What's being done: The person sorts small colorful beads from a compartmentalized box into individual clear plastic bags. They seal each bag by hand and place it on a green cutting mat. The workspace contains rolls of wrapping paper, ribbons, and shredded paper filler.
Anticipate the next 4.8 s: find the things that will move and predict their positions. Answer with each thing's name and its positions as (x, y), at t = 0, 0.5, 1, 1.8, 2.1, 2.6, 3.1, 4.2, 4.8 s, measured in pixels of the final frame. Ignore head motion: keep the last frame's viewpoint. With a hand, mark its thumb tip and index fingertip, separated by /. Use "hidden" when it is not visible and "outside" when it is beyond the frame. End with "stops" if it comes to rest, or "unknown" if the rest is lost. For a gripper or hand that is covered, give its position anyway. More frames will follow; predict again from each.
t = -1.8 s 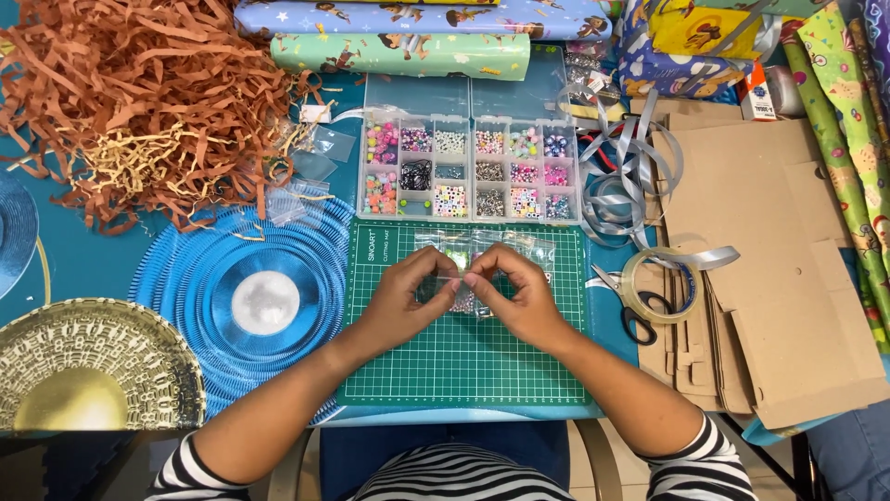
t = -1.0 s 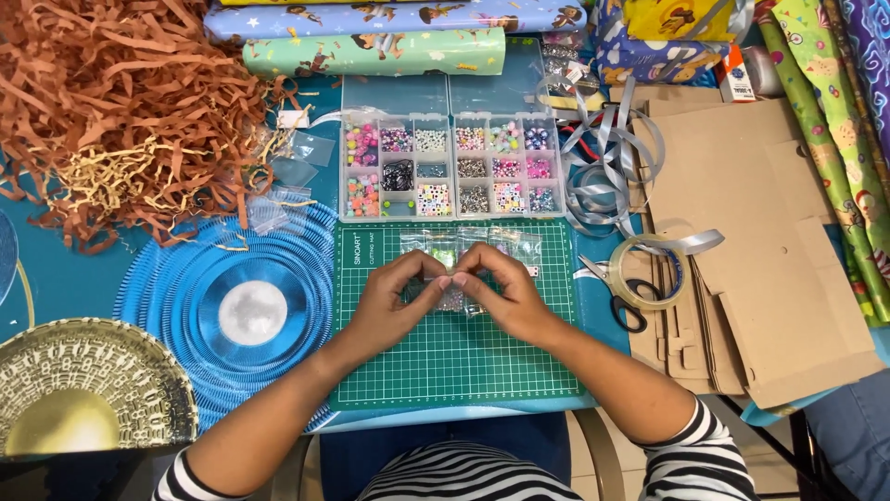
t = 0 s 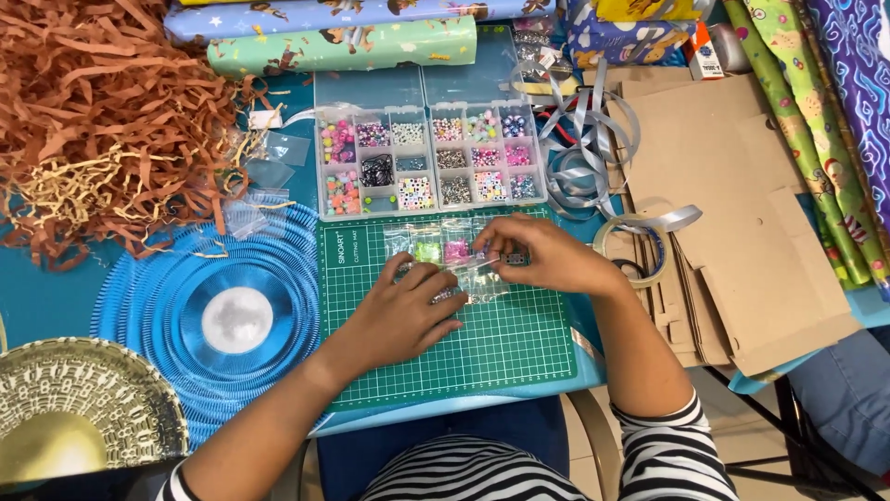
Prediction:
small clear bag of mixed beads: hidden hidden hidden hidden (384, 247) (442, 274) (458, 274) (435, 267) (433, 282)
left hand: (463, 321)/(460, 302) (379, 240)/(392, 227) (339, 216)/(347, 199) (231, 213)/(220, 202) (381, 244)/(374, 219) (430, 273)/(416, 253) (444, 294)/(419, 261) (433, 280)/(429, 236) (444, 298)/(452, 268)
right hand: (498, 269)/(479, 247) (501, 284)/(478, 240) (484, 246)/(473, 235) (473, 248)/(467, 245) (445, 279)/(454, 225) (429, 288)/(437, 256) (436, 287)/(443, 247) (443, 278)/(439, 252) (437, 299)/(444, 295)

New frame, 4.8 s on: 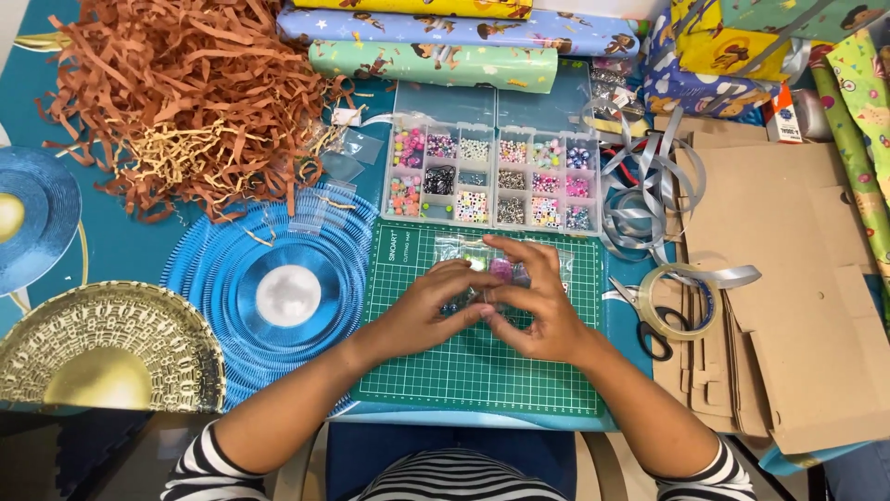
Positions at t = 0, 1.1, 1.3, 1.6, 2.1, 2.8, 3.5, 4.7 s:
small clear bag of mixed beads: (480, 292) (482, 283) (435, 235) (396, 218) (391, 215) (425, 216) (449, 231) (483, 278)
left hand: (489, 309)/(501, 282) (472, 287)/(487, 274) (422, 237)/(438, 209) (389, 220)/(408, 199) (388, 224)/(404, 200) (422, 228)/(424, 198) (451, 250)/(443, 213) (475, 278)/(478, 264)
right hand: (481, 309)/(488, 307) (499, 297)/(496, 288) (512, 236)/(506, 225) (456, 184)/(451, 180) (440, 165)/(441, 168) (445, 171)/(444, 174) (453, 218)/(451, 211) (492, 263)/(490, 255)

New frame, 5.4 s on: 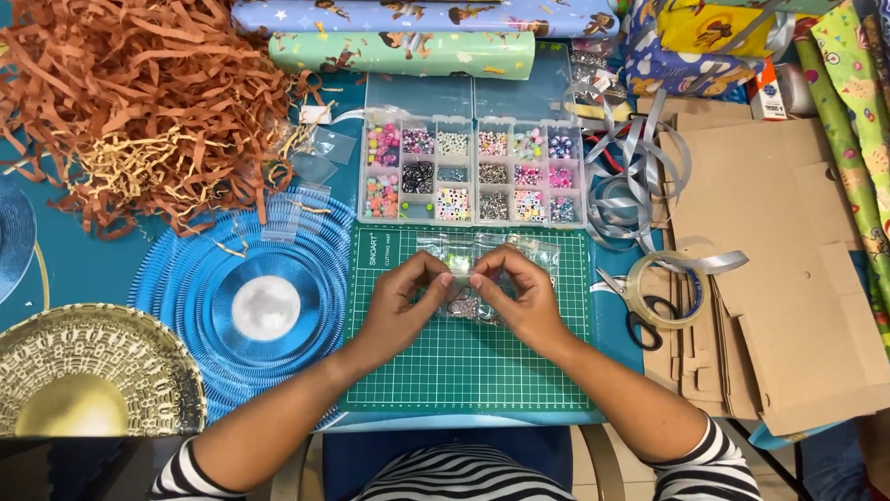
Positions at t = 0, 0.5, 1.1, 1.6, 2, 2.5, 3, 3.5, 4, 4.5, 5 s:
small clear bag of mixed beads: (462, 289) (465, 295) (459, 297) (463, 300) (460, 299) (460, 295) (459, 293) (462, 299) (462, 300) (464, 300) (543, 290)
left hand: (448, 276)/(452, 285) (461, 289)/(460, 287) (449, 285)/(452, 289) (461, 291)/(460, 292) (457, 287)/(459, 291) (448, 278)/(452, 284) (449, 277)/(452, 284) (457, 282)/(460, 294) (456, 282)/(459, 285) (459, 284)/(457, 281) (518, 400)/(525, 324)
right hand: (471, 278)/(472, 276) (465, 284)/(467, 284) (464, 285)/(467, 284) (464, 284)/(466, 289) (465, 283)/(466, 289) (474, 276)/(474, 281) (466, 279)/(465, 277) (464, 281)/(469, 286) (465, 283)/(469, 283) (470, 288)/(467, 278) (552, 283)/(550, 263)

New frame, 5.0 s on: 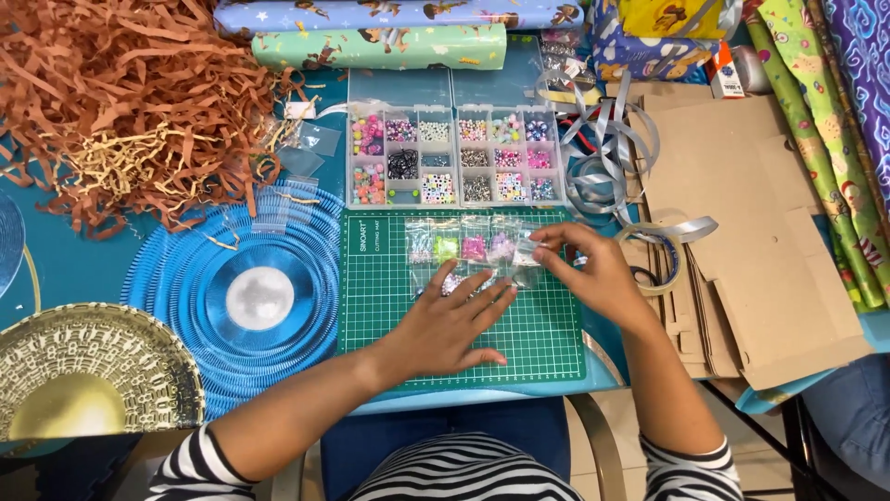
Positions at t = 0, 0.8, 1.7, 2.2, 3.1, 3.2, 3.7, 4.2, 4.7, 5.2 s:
small clear bag of lilac beads: (502, 245) (502, 245) (502, 245) (502, 245) (503, 282) (503, 297) (480, 292) (470, 271) (416, 298) (332, 273)
small clear bag of mixed beads: (526, 259) (529, 255) (545, 283) (510, 314) (474, 312) (474, 312) hidden hidden hidden hidden
small clear bag of white beads: (420, 245) hidden (416, 251) (407, 264) (412, 252) (423, 262) hidden hidden hidden hidden
small clear bag of dark blue beads: hidden hidden (414, 276) (412, 279) (422, 255) (426, 266) (446, 286) hidden hidden hidden
small clear bag of pink and white beads: (452, 283) (452, 283) (452, 283) (452, 283) (452, 283) (452, 283) (452, 283) (436, 283) (388, 307) (320, 283)
small clear bag of pale translucent beads: hidden (480, 285) (480, 285) (480, 285) (487, 289) (507, 309) hidden hidden hidden hidden
left hand: (509, 365)/(511, 293) (441, 257)/(437, 241) (405, 257)/(409, 241) (403, 253)/(402, 247) (400, 247)/(419, 243) (418, 259)/(431, 265) (437, 268)/(463, 242) (429, 252)/(441, 249) (357, 284)/(374, 270) (294, 263)/(317, 221)
right hand: (534, 254)/(531, 235) (539, 242)/(534, 228) (547, 283)/(542, 256) (516, 303)/(518, 289) (509, 274)/(501, 260) (507, 293)/(494, 280) (488, 288)/(480, 276) (472, 262)/(473, 252) (418, 285)/(411, 274) (333, 247)/(322, 223)

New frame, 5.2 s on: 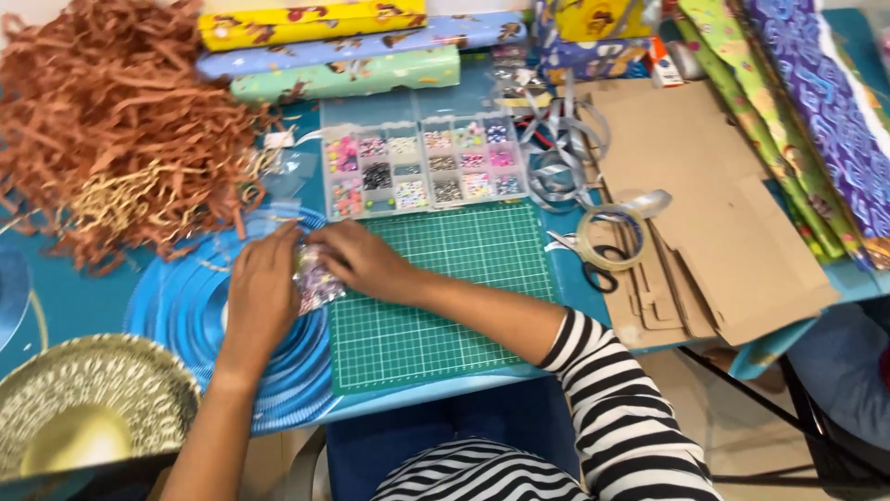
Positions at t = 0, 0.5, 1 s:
left hand: (283, 276)/(301, 234) (351, 279)/(353, 245) (337, 281)/(335, 256)
right hand: (319, 259)/(306, 238) (365, 205)/(339, 202) (695, 236)/(697, 226)

